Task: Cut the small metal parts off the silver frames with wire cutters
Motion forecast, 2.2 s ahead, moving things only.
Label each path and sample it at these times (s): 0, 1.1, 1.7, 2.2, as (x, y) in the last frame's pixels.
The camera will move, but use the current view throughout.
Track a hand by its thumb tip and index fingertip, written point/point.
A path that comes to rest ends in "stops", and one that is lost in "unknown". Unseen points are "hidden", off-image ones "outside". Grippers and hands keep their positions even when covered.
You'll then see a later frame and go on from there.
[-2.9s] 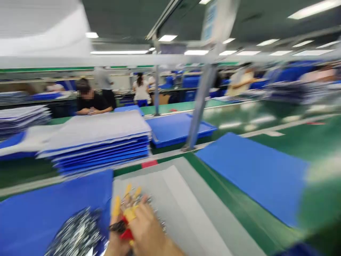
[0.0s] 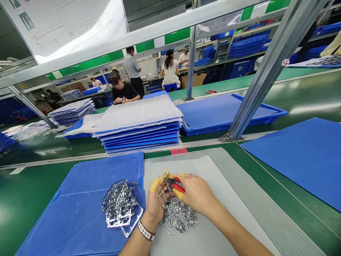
red-handled wire cutters: (177, 186) (179, 193) (178, 197) (172, 200)
left hand: (158, 178)/(168, 173) (153, 175)/(165, 170) (151, 175)/(162, 169) (152, 175)/(161, 169)
right hand: (178, 187)/(181, 185) (181, 194)/(182, 190) (181, 197)/(180, 193) (174, 200)/(173, 194)

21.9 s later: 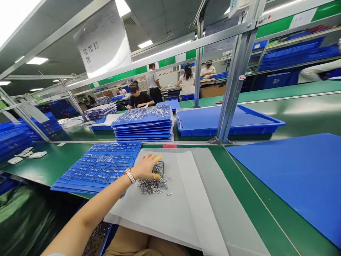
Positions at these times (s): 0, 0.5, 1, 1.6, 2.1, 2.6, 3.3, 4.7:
red-handled wire cutters: hidden hidden hidden (171, 166) (155, 167) (153, 167) (153, 167) (157, 163)
silver frame: (158, 169) (151, 156) (147, 155) (148, 159) (148, 160) stops
left hand: (159, 178)/(162, 157) (153, 160)/(155, 145) (140, 145)/(149, 143) (143, 151)/(152, 150) (143, 151)/(152, 149) (145, 152)/(153, 150) (145, 152)/(152, 150) (146, 153)/(155, 153)

